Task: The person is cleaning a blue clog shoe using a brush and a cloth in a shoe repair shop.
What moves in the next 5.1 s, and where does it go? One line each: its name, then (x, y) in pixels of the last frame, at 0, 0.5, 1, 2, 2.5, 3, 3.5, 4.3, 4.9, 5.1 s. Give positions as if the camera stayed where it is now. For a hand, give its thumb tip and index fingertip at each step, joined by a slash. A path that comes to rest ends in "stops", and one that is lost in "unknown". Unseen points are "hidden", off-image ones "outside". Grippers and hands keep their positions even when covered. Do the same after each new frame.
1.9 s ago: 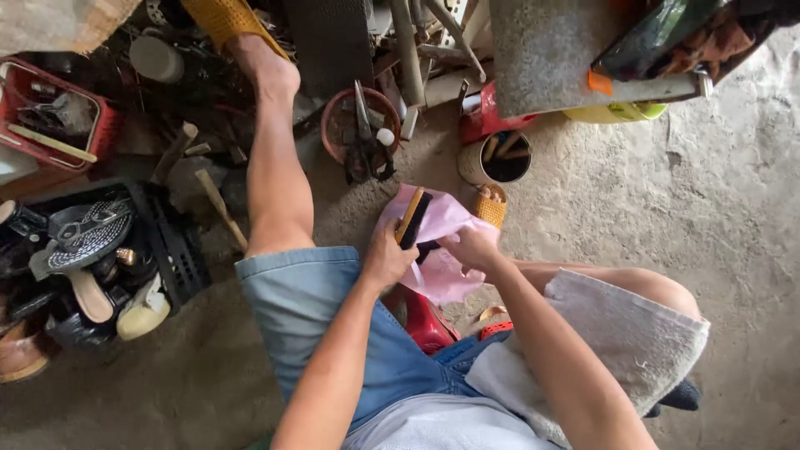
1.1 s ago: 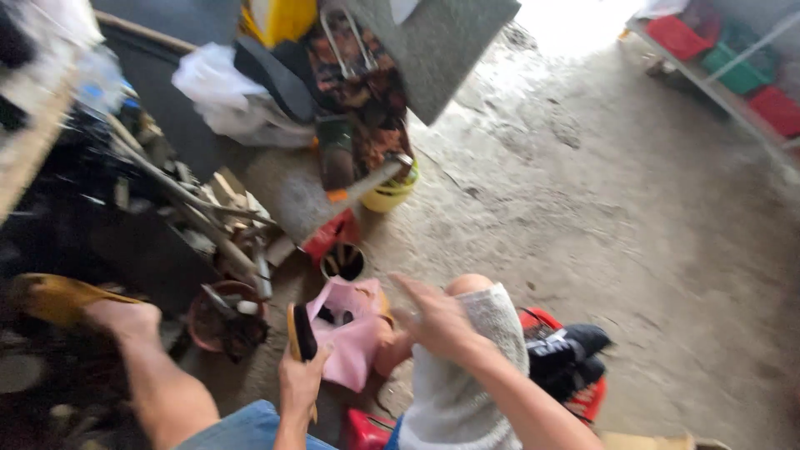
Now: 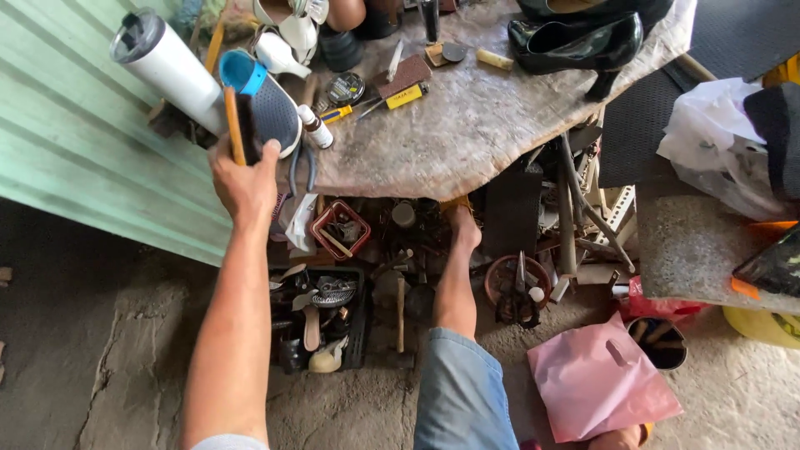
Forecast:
wooden shoe brush: (240, 129) (235, 84) (336, 178) outside outside outside outside outside outside (740, 443)
blue clog with white sole: (265, 105) (259, 112) (234, 110) outside outside outside outside outside outside outside
left hand: (276, 144)/(239, 137) (261, 104)/(228, 86) (225, 123)/(223, 106) outside outside outside outside outside outside outside/(737, 425)
right hand: (456, 218)/(460, 223) (459, 206)/(464, 206) (459, 207)/(457, 210) outside outside outside outside outside outside outside

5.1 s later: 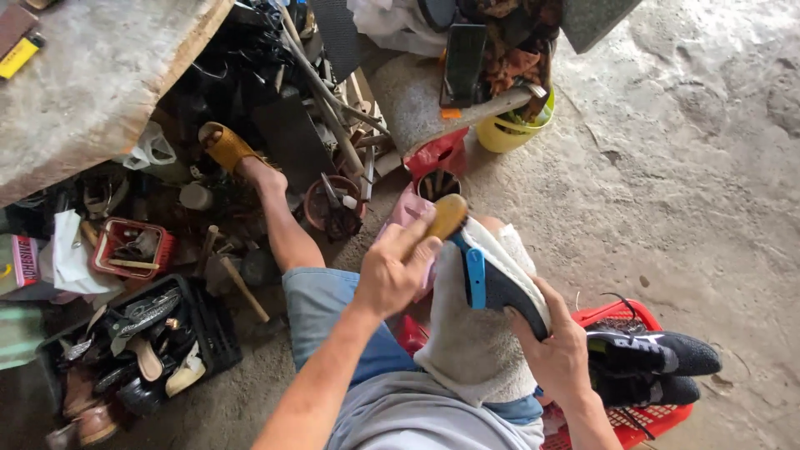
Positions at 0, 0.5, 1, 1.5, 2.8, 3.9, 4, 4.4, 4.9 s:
wooden shoe brush: (438, 226) (446, 259) (425, 246) (468, 281) (446, 252) (468, 272) (474, 272) (461, 285) (427, 269)
blue clog with white sole: (498, 275) (503, 270) (486, 268) (516, 262) (484, 262) (502, 270) (496, 273) (478, 283) (504, 310)
left hand: (438, 249)/(436, 216) (437, 270)/(442, 271) (432, 271)/(433, 265) (465, 300)/(462, 268) (442, 278)/(435, 245) (463, 303)/(457, 265) (467, 307)/(461, 265) (449, 301)/(447, 268) (424, 302)/(421, 260)
right hand: (512, 315)/(531, 279) (527, 298)/(538, 261) (509, 292)/(506, 262) (531, 288)/(542, 267) (501, 258)/(497, 250) (554, 240)/(492, 231) (551, 245)/(484, 242) (523, 261)/(453, 264) (465, 336)/(454, 325)

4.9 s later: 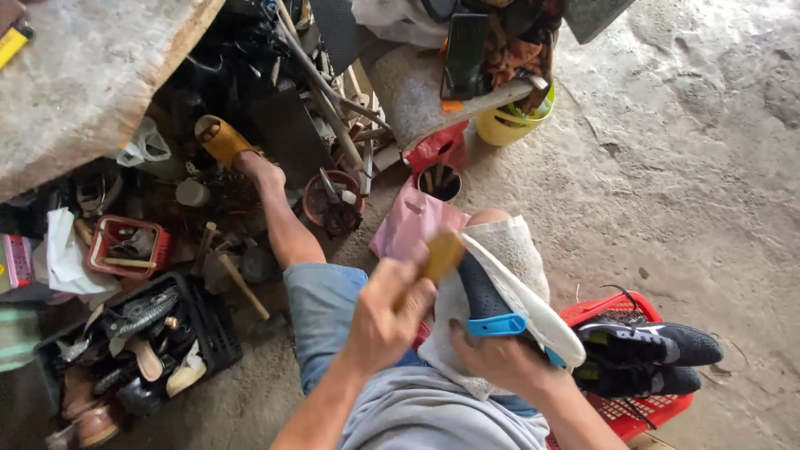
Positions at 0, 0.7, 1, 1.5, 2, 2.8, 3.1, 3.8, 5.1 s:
wooden shoe brush: (434, 262) (449, 285) (426, 264) (402, 268) (395, 260) (408, 252) (392, 237) (433, 246) (424, 249)
blue clog with white sole: (510, 302) (508, 301) (519, 303) (489, 294) (464, 293) (472, 294) (465, 292) (468, 279) (458, 263)
left hand: (431, 295)/(428, 253) (440, 313)/(451, 272) (428, 294)/(435, 255) (395, 293)/(399, 252) (386, 282)/(385, 242) (385, 282)/(394, 236) (376, 267)/(378, 221) (428, 268)/(413, 226) (423, 277)/(406, 245)
right hand: (471, 330)/(460, 319) (485, 330)/(453, 319) (475, 335)/(454, 323) (493, 333)/(471, 274) (508, 281)/(478, 275) (541, 263)/(456, 249) (537, 261)/(451, 250) (537, 244)/(451, 233) (518, 233)/(440, 218)

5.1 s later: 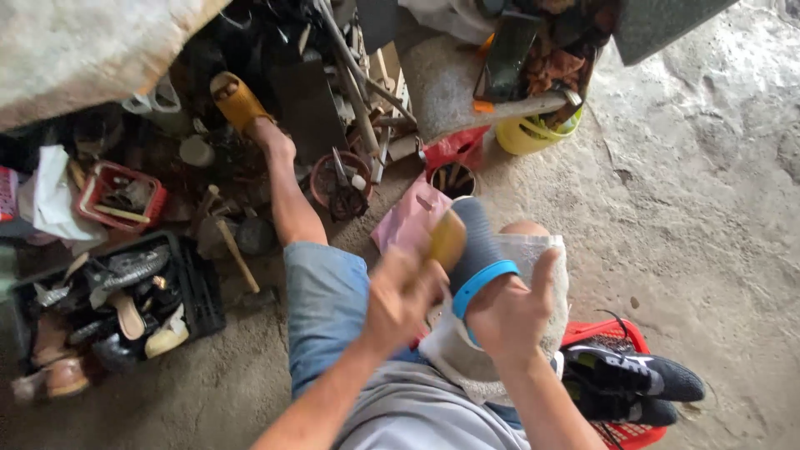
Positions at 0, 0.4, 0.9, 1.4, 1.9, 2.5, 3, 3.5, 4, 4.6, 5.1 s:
wooden shoe brush: (441, 246) (474, 269) (503, 302) (499, 278) (496, 301) (454, 304) (496, 291) (487, 265) (495, 290) (499, 255) (508, 274)
blue clog with white sole: (480, 267) (489, 262) (524, 257) (509, 269) (524, 299) (546, 290) (530, 325) (536, 338) (537, 338) (544, 332) (566, 335)
left hand: (436, 275)/(422, 239) (467, 291)/(465, 258) (497, 328)/(500, 287) (481, 291)/(492, 269) (478, 323)/(486, 277) (452, 327)/(458, 285) (487, 310)/(489, 269) (483, 291)/(487, 253) (485, 306)/(496, 264) (489, 277)/(491, 243) (496, 293)/(497, 250)
right hand: (548, 246)/(467, 218) (556, 255)/(476, 240) (609, 240)/(509, 232) (580, 276)/(493, 264) (483, 326)/(484, 318) (526, 312)/(543, 325) (519, 329)/(526, 311) (518, 336)/(548, 346) (511, 337)/(546, 347) (540, 329)/(548, 331) (552, 331)/(574, 345)

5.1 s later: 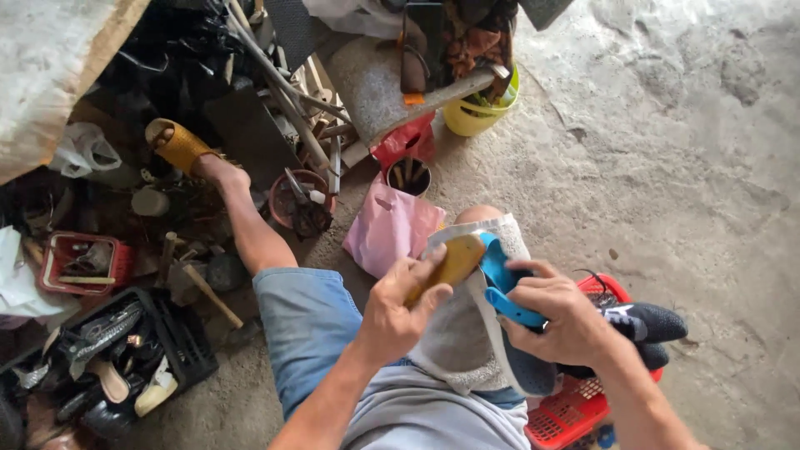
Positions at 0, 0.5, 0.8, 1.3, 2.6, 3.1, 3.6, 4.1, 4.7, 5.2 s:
wooden shoe brush: (450, 265) (459, 275) (462, 296) (438, 290) (460, 254) (459, 252) (462, 278) (471, 274) (472, 274) (470, 249)
blue clog with white sole: (515, 312) (536, 292) (543, 284) (521, 249) (492, 262) (496, 258) (498, 266) (488, 254) (490, 250) (479, 252)
left hand: (442, 285)/(436, 243) (457, 294)/(453, 257) (458, 309)/(459, 270) (438, 311)/(434, 274) (440, 272)/(446, 239) (456, 276)/(454, 237) (461, 303)/(454, 261) (459, 289)/(453, 273) (455, 291)/(457, 255) (456, 263)/(461, 227)
right hand: (501, 311)/(524, 321) (498, 303)/(490, 279) (501, 307)/(492, 289) (493, 313)/(489, 297) (507, 334)/(518, 330) (505, 350)/(512, 289) (501, 303)/(498, 271) (520, 237)/(485, 238) (536, 229)/(485, 228) (529, 240)/(463, 234)

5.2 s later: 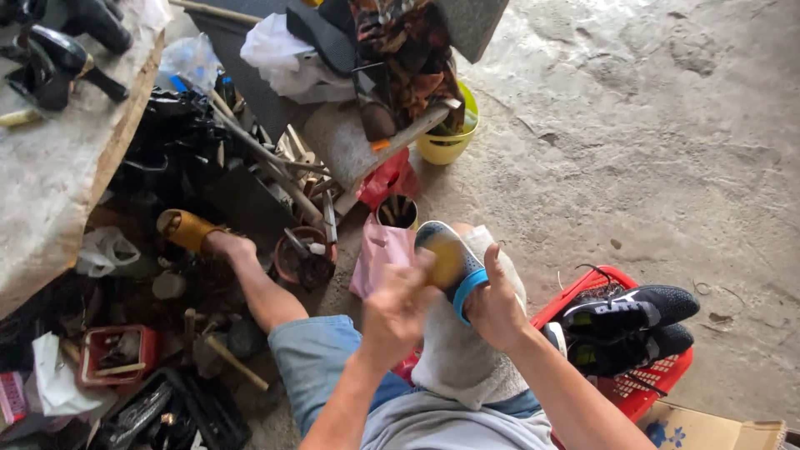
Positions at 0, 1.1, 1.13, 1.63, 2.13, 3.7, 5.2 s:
wooden shoe brush: (439, 266) (411, 271) (398, 267) (375, 280) (382, 298) (386, 336) (414, 323)
blue clog with white sole: (452, 267) (489, 299) (488, 300) (478, 295) (434, 289) (473, 290) (479, 298)
left hand: (430, 282)/(425, 248) (403, 308)/(408, 275) (395, 306)/(398, 271) (372, 309)/(363, 269) (388, 320)/(371, 298) (390, 360)/(382, 325) (409, 351)/(407, 313)
right hand: (493, 247)/(436, 254) (453, 332)/(433, 310) (444, 331)/(436, 294) (457, 346)/(456, 288) (456, 301)/(466, 262) (463, 325)/(445, 316) (481, 340)/(448, 343)

